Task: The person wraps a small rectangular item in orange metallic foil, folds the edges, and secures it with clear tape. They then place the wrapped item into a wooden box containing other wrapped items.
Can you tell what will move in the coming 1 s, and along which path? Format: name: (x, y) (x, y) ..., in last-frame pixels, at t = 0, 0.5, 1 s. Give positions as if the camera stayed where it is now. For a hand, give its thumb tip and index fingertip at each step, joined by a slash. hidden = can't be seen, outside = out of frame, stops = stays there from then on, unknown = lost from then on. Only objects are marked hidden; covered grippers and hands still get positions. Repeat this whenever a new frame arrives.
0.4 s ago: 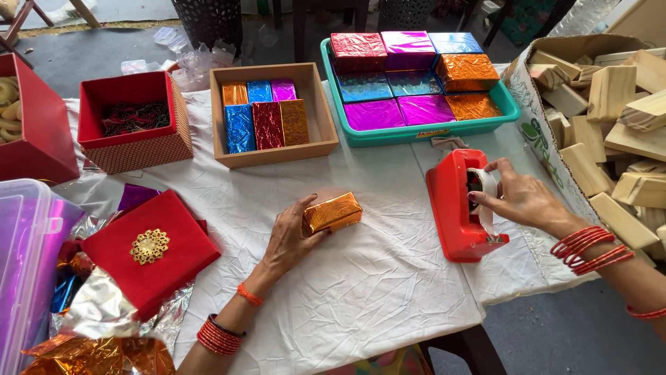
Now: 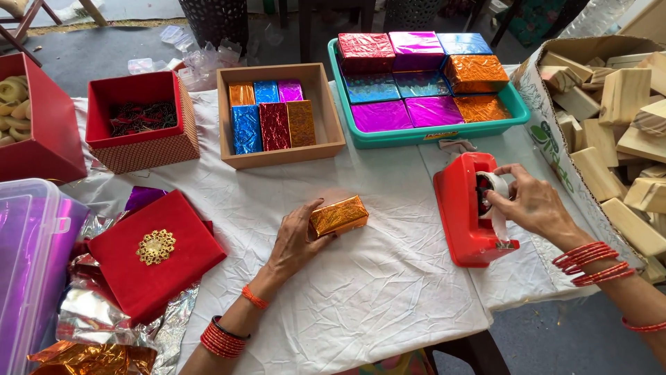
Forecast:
right hand: (489, 197)/(501, 171) (490, 188)/(507, 171) (468, 196)/(498, 178)

